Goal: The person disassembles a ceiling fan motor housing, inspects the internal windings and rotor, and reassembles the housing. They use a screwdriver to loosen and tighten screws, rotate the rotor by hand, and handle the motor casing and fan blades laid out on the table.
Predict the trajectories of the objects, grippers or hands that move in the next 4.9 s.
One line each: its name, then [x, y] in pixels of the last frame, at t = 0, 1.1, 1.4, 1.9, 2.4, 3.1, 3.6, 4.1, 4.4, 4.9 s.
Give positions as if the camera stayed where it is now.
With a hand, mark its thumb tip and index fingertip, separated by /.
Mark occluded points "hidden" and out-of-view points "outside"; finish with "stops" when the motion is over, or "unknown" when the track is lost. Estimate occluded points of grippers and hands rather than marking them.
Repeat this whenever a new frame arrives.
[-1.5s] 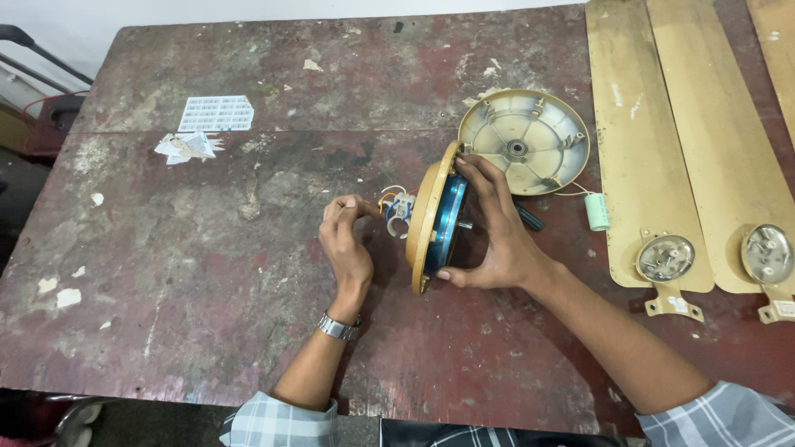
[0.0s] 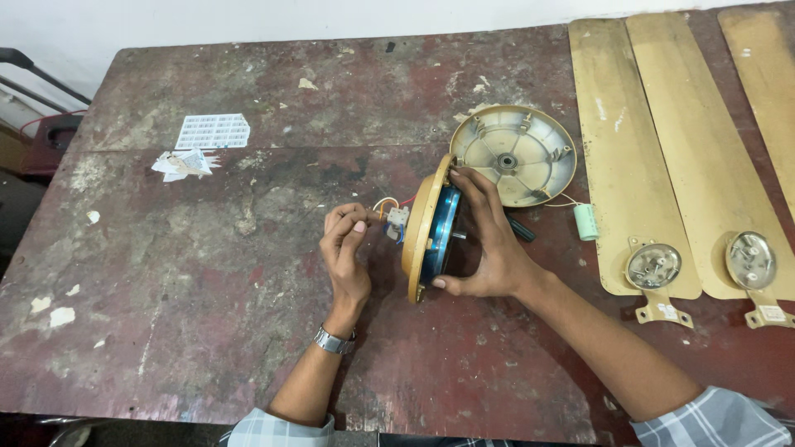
left hand: [362, 227]/[377, 214] [369, 206]/[381, 229] [365, 214]/[379, 217] [366, 208]/[373, 224] [367, 205]/[380, 231] [380, 198]/[391, 216] [384, 205]/[383, 224] [373, 211]/[381, 215] [377, 203]/[380, 225] [372, 207]/[377, 231]
right hand: [435, 285]/[457, 172] [434, 291]/[450, 177] [434, 289]/[453, 175] [434, 290]/[452, 178] [432, 294]/[450, 183] [442, 291]/[473, 182] [446, 296]/[477, 185] [438, 296]/[461, 187] [437, 300]/[460, 193] [436, 295]/[467, 188]

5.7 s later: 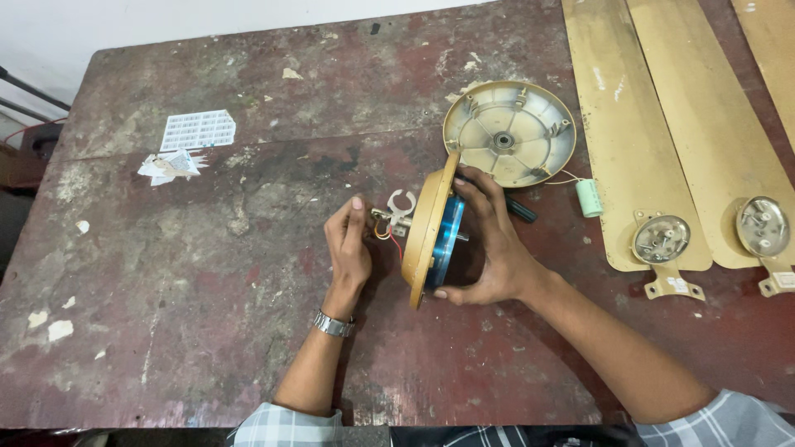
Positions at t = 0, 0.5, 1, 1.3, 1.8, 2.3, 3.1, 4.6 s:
left hand: [358, 197]/[367, 223] [373, 200]/[384, 215] [371, 203]/[377, 218] [364, 202]/[377, 210] [360, 201]/[371, 215] [364, 194]/[373, 219] [371, 196]/[372, 223] [372, 196]/[380, 217]

